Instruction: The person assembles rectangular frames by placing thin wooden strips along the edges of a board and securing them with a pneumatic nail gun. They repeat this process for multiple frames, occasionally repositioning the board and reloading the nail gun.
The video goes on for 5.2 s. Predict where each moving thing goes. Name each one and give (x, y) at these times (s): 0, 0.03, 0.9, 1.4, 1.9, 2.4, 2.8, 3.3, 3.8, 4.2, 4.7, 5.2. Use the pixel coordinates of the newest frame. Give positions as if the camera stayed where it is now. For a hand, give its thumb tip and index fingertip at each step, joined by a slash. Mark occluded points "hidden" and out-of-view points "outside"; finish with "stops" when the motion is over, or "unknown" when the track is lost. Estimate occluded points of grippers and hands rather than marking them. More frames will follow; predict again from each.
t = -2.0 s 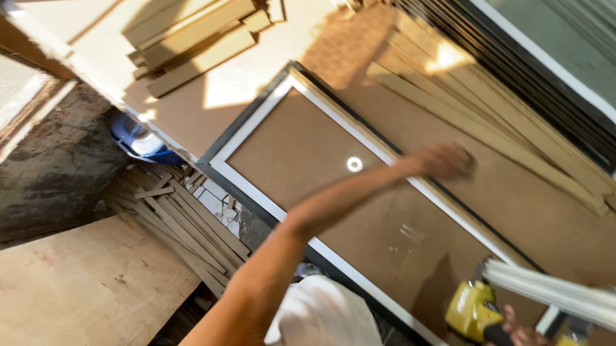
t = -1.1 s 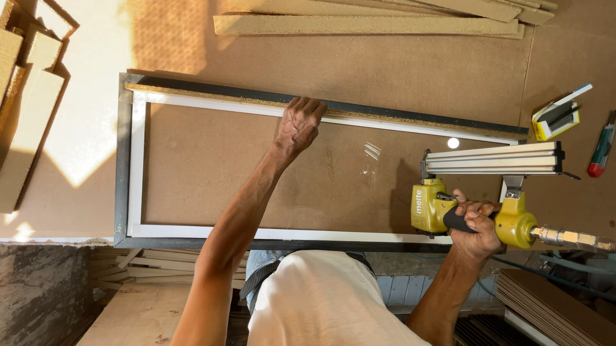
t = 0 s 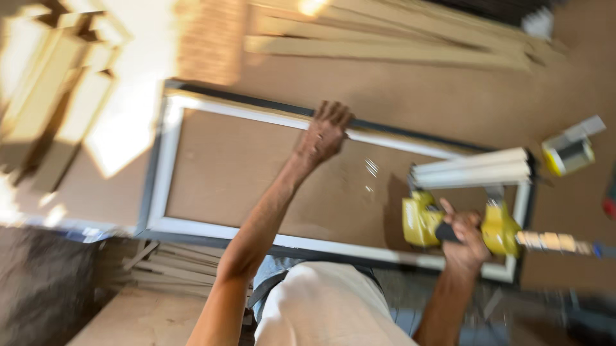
yellow pneumatic nail gun: (464, 211) (463, 211) (429, 175) (427, 178) (422, 178) (387, 151) (237, 108) (199, 105) (205, 104) (204, 142) (184, 173) (190, 173)
short wooden strip: (72, 130) (72, 130) (95, 134) (146, 144) (182, 151) (184, 147) (182, 149) (184, 151) (184, 153) (186, 148) (180, 163) (181, 160)
left hand: (344, 131)/(349, 114) (337, 128)/(339, 110) (92, 134)/(80, 127) (140, 151)/(143, 149) (182, 161)/(173, 150) (180, 158)/(175, 146) (183, 160)/(178, 149) (183, 160)/(177, 147) (184, 161)/(179, 148) (192, 167)/(178, 152) (182, 190)/(171, 182) (183, 188)/(170, 183)
right hand: (463, 226)/(470, 233) (463, 224)/(469, 230) (439, 186)/(443, 182) (437, 187)/(441, 183) (433, 186)/(438, 179) (400, 165)/(402, 156) (259, 120)/(265, 113) (226, 113)/(235, 113) (234, 112)/(237, 110) (234, 152)/(237, 148) (217, 178)/(222, 173) (222, 178)/(226, 178)

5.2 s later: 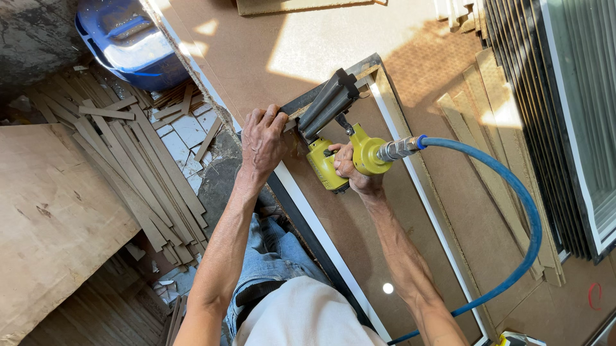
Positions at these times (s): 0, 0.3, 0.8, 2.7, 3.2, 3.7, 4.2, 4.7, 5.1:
yellow pneumatic nail gun: (339, 139) (365, 185) outside outside stops
black and white rectangular frame: (371, 226) (371, 226) (343, 201) hidden hidden (537, 247) (386, 228) (385, 217) (358, 181)
short wooden strip: (310, 111) (308, 100) (318, 83) hidden hidden outside outside outside outside
left hand: (286, 131)/(284, 118) (279, 120)/(285, 112) (284, 73)/(279, 69) unknown
right hand: (338, 161)/(343, 165) (364, 206)/(373, 204) outside unknown

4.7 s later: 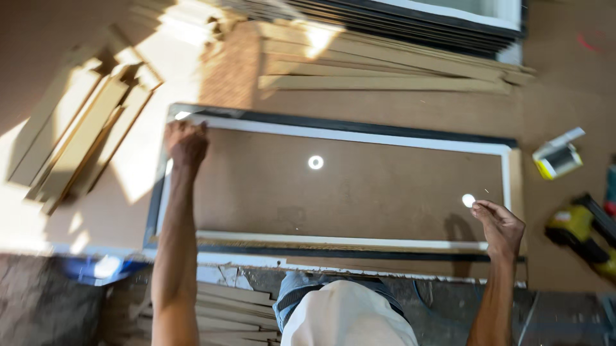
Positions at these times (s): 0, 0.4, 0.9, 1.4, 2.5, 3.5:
yellow pneumatic nail gun: (582, 235) (582, 235) (584, 240) (601, 239) (589, 217) (592, 217)
black and white rectangular frame: (339, 185) (304, 178) (326, 186) stops
long wooden strip: (383, 84) (383, 84) (383, 84) (370, 83) (381, 119) (378, 136)
left hand: (207, 117)/(192, 124) (199, 115)/(160, 114) (351, 108)/(351, 94) (368, 92)/(364, 91) (374, 130)/(375, 126) (398, 144)/(401, 142)
right hand: (477, 207)/(479, 201) (546, 276)/(548, 274) (604, 251)/(586, 251) outside (583, 220)/(594, 224) (588, 221)/(598, 224)

